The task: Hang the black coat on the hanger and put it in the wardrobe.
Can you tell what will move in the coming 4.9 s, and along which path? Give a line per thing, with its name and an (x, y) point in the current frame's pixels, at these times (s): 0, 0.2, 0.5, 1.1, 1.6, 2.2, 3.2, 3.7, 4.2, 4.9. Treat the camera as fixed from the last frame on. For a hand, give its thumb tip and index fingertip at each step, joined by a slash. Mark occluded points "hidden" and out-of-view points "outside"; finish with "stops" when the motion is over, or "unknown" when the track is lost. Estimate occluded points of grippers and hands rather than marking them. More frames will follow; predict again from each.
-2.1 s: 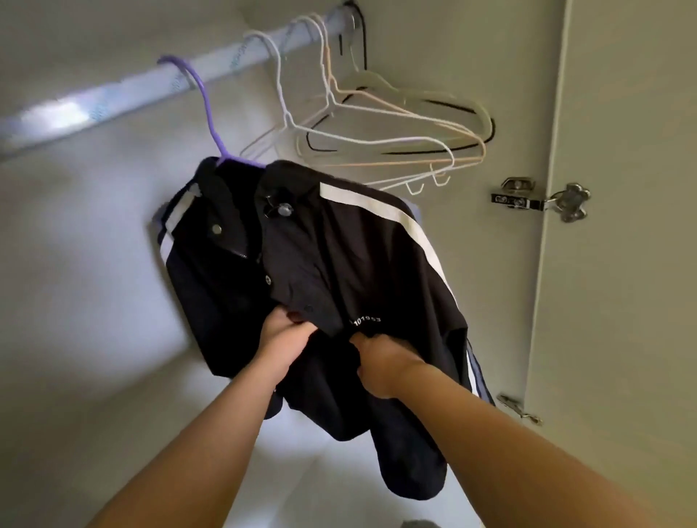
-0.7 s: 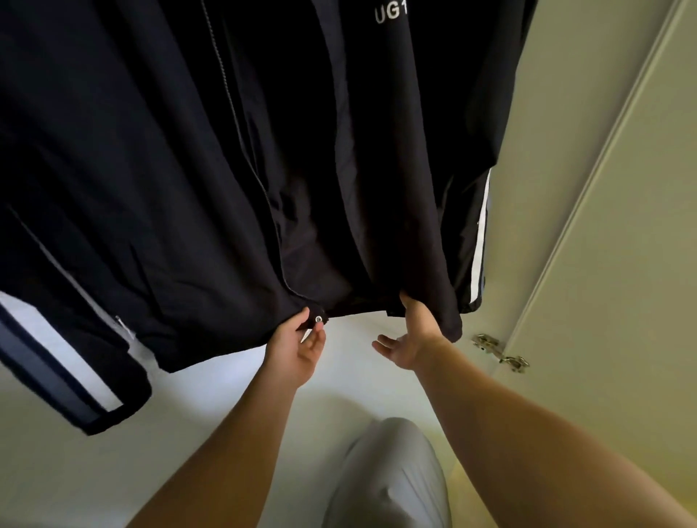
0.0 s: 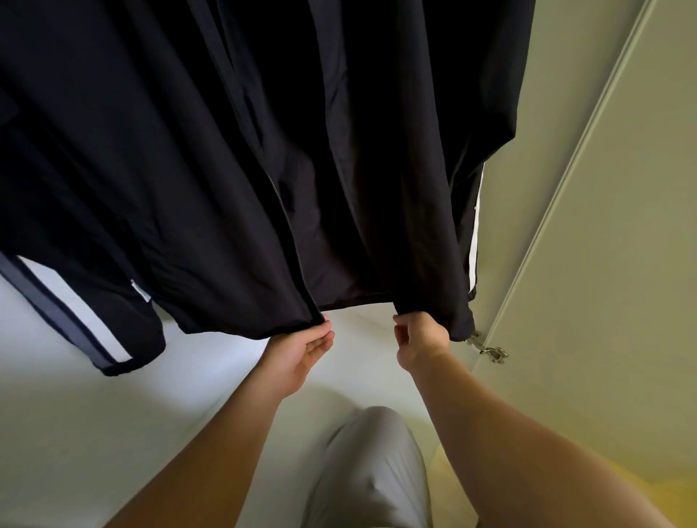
black jacket with white stripes: (294, 152) (296, 157) (303, 164) (308, 163) (303, 167) (297, 171) (299, 176) (301, 181) (291, 175) (293, 169)
left hand: (331, 326)/(329, 320) (342, 324)/(335, 319) (364, 329)/(361, 319) (388, 349)/(390, 342) (384, 359)/(380, 349) (376, 345)/(372, 338) (359, 349)/(354, 345) (353, 354)/(355, 346) (331, 334)/(327, 335) (338, 330)/(337, 325)
right hand: (390, 323)/(403, 313) (388, 333)/(401, 330) (391, 344)/(402, 345) (405, 365)/(391, 370) (394, 373)/(377, 367) (359, 368)/(363, 376) (378, 356)/(369, 360) (363, 374)/(366, 372) (354, 368)/(355, 366) (356, 348)/(358, 345)

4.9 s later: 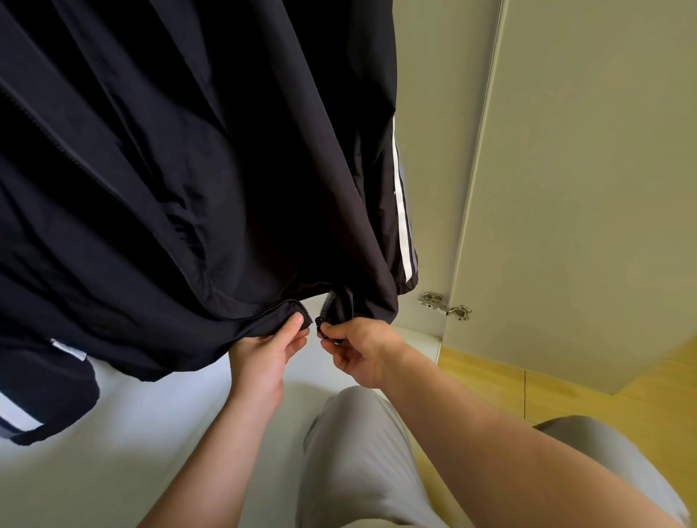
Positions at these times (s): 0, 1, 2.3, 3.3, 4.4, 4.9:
black jacket with white stripes: (212, 163) (212, 166) (204, 168) (210, 160) (174, 159) (180, 156)
left hand: (296, 319)/(295, 315) (301, 324)/(299, 319) (293, 330)/(298, 324) (303, 359)/(299, 353) (279, 341)/(252, 385) (290, 329)/(281, 334)
right hand: (318, 333)/(320, 330) (316, 333)/(320, 326) (321, 318)/(334, 336) (315, 334)/(317, 335) (292, 289)/(298, 288) (282, 303)/(287, 303)

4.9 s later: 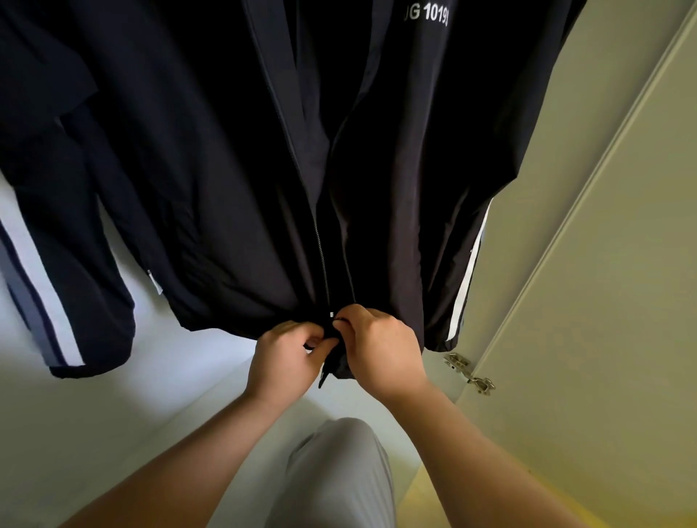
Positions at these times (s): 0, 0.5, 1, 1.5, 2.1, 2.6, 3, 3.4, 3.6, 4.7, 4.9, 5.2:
black jacket with white stripes: (300, 163) (307, 166) (301, 160) (292, 134) (282, 94) (288, 82) (288, 51) (283, 31) (281, 27) outside outside outside
left hand: (332, 342)/(322, 344) (337, 318)/(322, 318) (331, 292)/(317, 289) (329, 262)/(317, 261) (337, 223)/(323, 225) (338, 200)/(317, 212) (345, 147)/(326, 168) (342, 105)/(320, 133) (352, 65)/(329, 96) outside outside outside
right hand: (338, 316)/(340, 318) (349, 296)/(354, 297) (347, 266)/(351, 270) (347, 224)/(352, 229) (354, 171)/(355, 177) (364, 114)/(364, 120) (383, 40)/(380, 54) outside outside outside outside outside

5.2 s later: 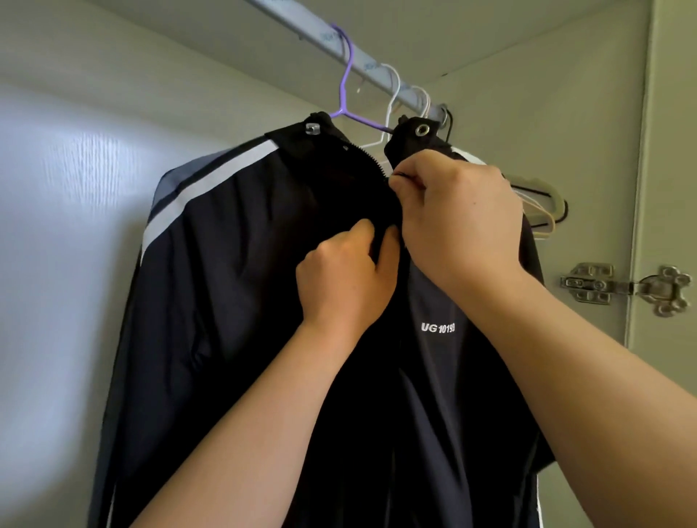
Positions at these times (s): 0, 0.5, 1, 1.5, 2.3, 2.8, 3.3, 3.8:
black jacket with white stripes: (338, 343) (335, 335) (344, 335) (345, 329) (330, 336) (332, 334) (320, 338) (325, 336)
left hand: (387, 232)/(366, 263) (390, 230)/(359, 259) (399, 224)/(355, 254) (368, 139)/(353, 121) (356, 146)/(343, 160) (320, 146)/(358, 131) (336, 166)/(346, 142) (340, 168)/(331, 130)
right hand: (402, 171)/(399, 174) (411, 135)/(407, 138) (416, 126)/(416, 128) (425, 115)/(396, 125) (353, 160)/(358, 147) (347, 150)/(356, 133) (360, 165)/(357, 146) (357, 171)/(366, 157)

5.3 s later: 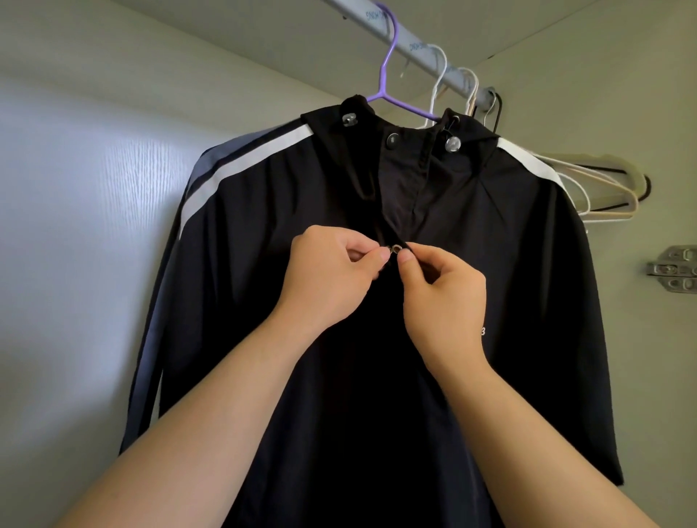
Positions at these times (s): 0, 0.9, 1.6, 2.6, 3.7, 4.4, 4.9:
black jacket with white stripes: (381, 332) (394, 338) (388, 354) (374, 412) (390, 437) stops
left hand: (385, 248)/(388, 254) (380, 241)/(348, 278) (374, 430)/(371, 439) outside outside outside outside
right hand: (405, 250)/(394, 240) (417, 277)/(398, 265) (396, 470)/(388, 476) outside outside outside outside

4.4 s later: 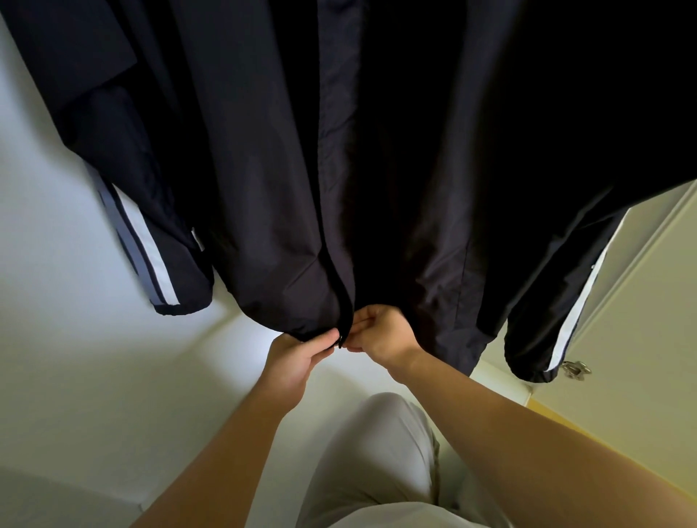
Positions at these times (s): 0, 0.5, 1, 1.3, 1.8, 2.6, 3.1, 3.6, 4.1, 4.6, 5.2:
black jacket with white stripes: (365, 158) (365, 157) (363, 154) (361, 156) (362, 155) outside outside outside outside outside outside
left hand: (335, 333)/(335, 322) (337, 338)/(335, 320) (328, 330)/(332, 334) (329, 330)/(334, 338) (332, 322)/(331, 355) unknown
right hand: (351, 346)/(345, 331) (337, 338)/(349, 337) (347, 330)/(360, 325) stops

